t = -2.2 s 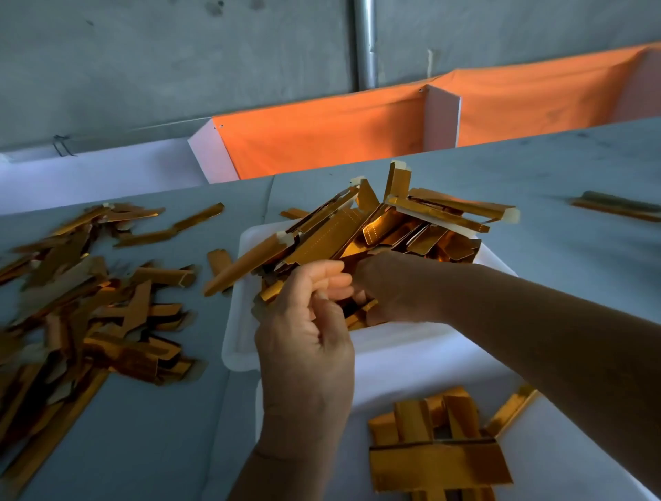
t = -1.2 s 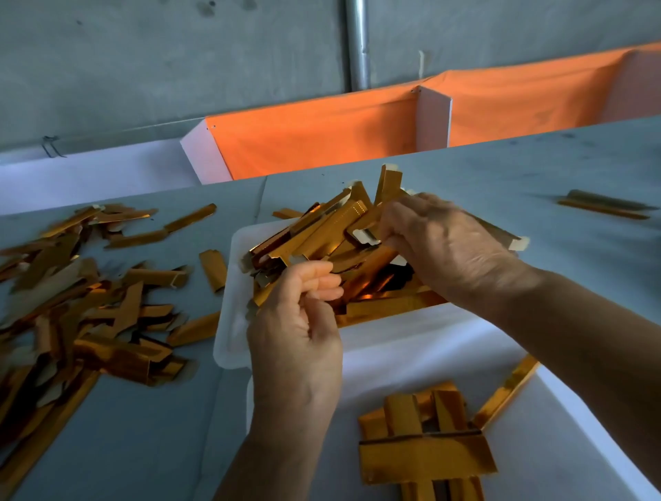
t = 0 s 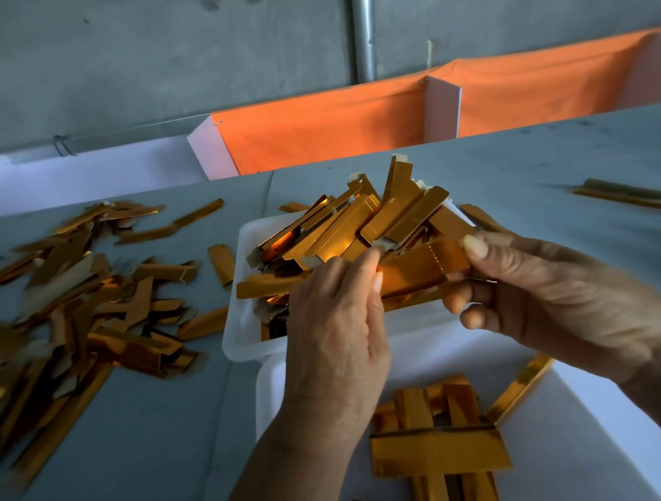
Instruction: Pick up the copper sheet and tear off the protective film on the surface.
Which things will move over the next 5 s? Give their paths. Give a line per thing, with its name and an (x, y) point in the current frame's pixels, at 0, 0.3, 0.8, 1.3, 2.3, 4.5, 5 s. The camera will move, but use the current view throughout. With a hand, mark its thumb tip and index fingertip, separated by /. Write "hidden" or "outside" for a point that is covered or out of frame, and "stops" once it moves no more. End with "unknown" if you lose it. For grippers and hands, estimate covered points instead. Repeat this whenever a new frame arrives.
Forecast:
flat copper-gold foil carton: (398, 273) (417, 301) (396, 327) (407, 289) (409, 305) hidden (431, 304)
left hand: (372, 268)/(375, 244) (437, 292)/(398, 231) (375, 271)/(383, 262) (419, 316)/(416, 289) (416, 315)/(407, 246) unknown
right hand: (492, 244)/(450, 265) (481, 260)/(457, 256) (417, 302)/(400, 312) (422, 297)/(406, 305) (443, 256)/(429, 257) unknown

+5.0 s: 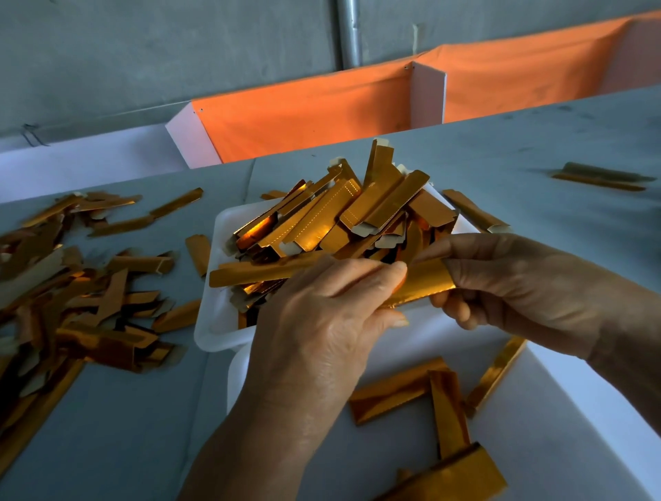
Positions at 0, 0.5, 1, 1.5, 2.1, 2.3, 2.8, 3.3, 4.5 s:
flat copper-gold foil carton: (405, 286) (401, 280) (381, 279) (367, 274) (374, 278) (373, 278) (380, 285) (365, 281) (369, 282)
left hand: (407, 305)/(411, 268) (394, 299)/(395, 253) (384, 292)/(384, 258) (382, 291)/(382, 254) (387, 297)/(394, 244) (383, 293)/(389, 242) (396, 300)/(398, 246) (392, 289)/(389, 256) (385, 293)/(381, 261)
right hand: (436, 276)/(407, 281) (434, 269)/(407, 267) (427, 262)/(418, 251) (430, 247)/(413, 266) (430, 247)/(422, 261) (433, 258)/(418, 252) (444, 276)/(425, 260) (440, 261)/(420, 254) (433, 270)/(407, 253)

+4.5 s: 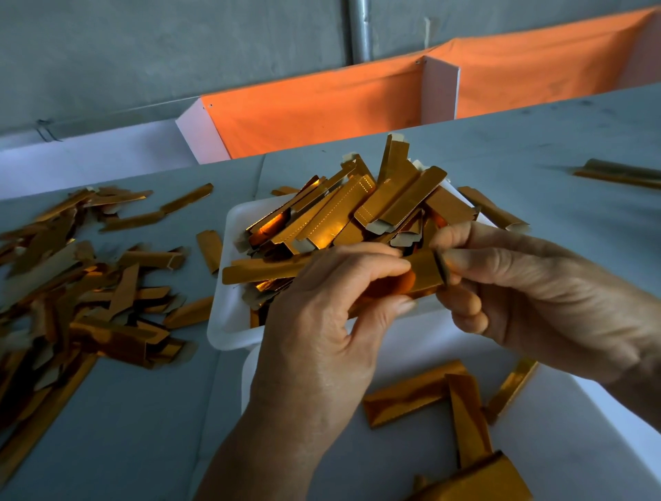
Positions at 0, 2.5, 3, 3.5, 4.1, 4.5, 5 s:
flat copper-gold foil carton: (393, 283) (419, 297) (399, 301) (391, 285) (392, 269) (411, 273) (411, 268)
left hand: (409, 295)/(404, 260) (404, 304)/(419, 276) (427, 307)/(436, 268) (430, 300)/(424, 254) (408, 284)/(391, 235) (400, 281)/(410, 224) (402, 276)/(409, 211)
right hand: (466, 271)/(433, 253) (447, 262)/(423, 261) (454, 256)/(432, 270) (447, 248)/(398, 312) (388, 351)/(406, 303) (439, 252)/(439, 234) (450, 271)/(432, 264)

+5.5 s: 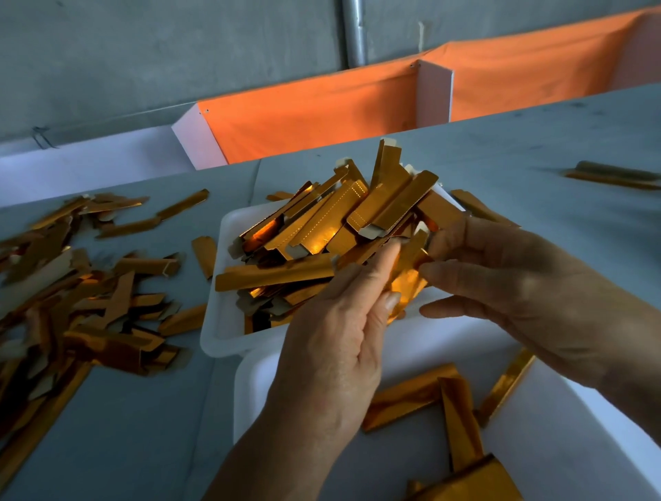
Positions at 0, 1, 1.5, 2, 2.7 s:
left hand: (397, 291)/(405, 230) (441, 300)/(404, 208) unknown
right hand: (417, 278)/(417, 272) (427, 272)/(396, 282) unknown

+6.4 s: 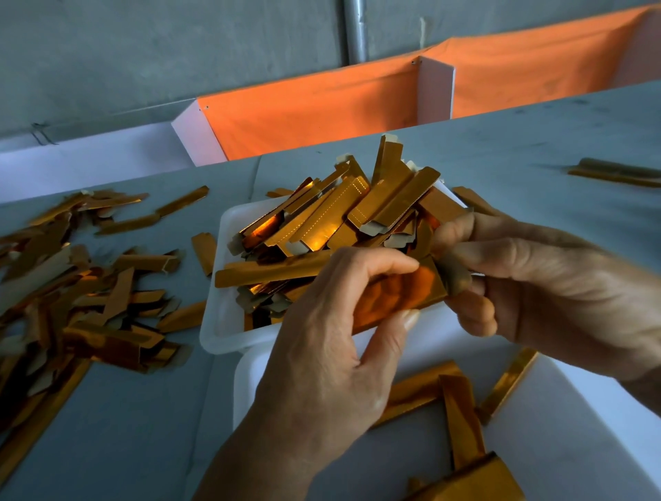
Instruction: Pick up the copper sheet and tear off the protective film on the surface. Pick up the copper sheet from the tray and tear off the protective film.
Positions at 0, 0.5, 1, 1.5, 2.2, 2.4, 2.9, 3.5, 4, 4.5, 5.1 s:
flat copper-gold foil carton: hidden hidden hidden (386, 304) (401, 433) (391, 438) stops

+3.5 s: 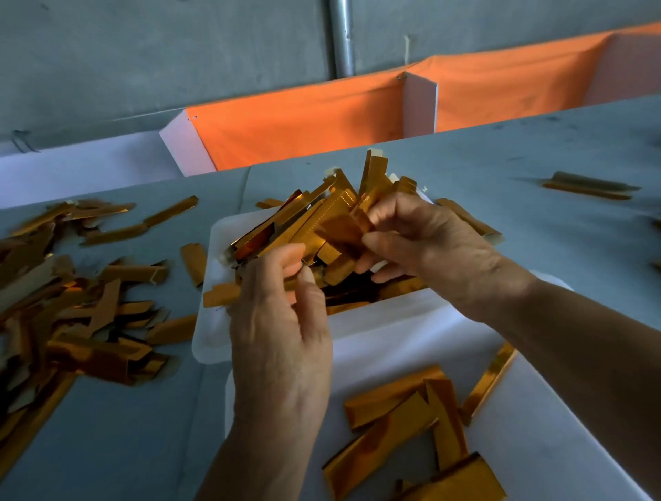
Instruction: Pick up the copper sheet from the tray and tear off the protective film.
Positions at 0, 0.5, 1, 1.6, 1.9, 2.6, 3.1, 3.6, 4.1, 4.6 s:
flat copper-gold foil carton: hidden hidden hidden (340, 155) (346, 239) (375, 310) (363, 330) (385, 315) (384, 291) (394, 284)
left hand: (314, 264)/(315, 237) (328, 295)/(327, 308) (314, 295)/(312, 309) (320, 279)/(308, 265) (344, 254)/(353, 261) (366, 280)/(372, 298) (363, 278)/(391, 322) (383, 302)/(405, 286) (414, 309)/(371, 246) (435, 303)/(404, 245)
right hand: (364, 239)/(367, 234) (364, 269)/(376, 225) (331, 262)/(314, 234) (337, 203)/(341, 203) (339, 289)/(343, 292) (388, 282)/(382, 290) (394, 279)/(372, 251) (413, 256)/(399, 273) (426, 254)/(412, 263) (434, 260)/(403, 246)

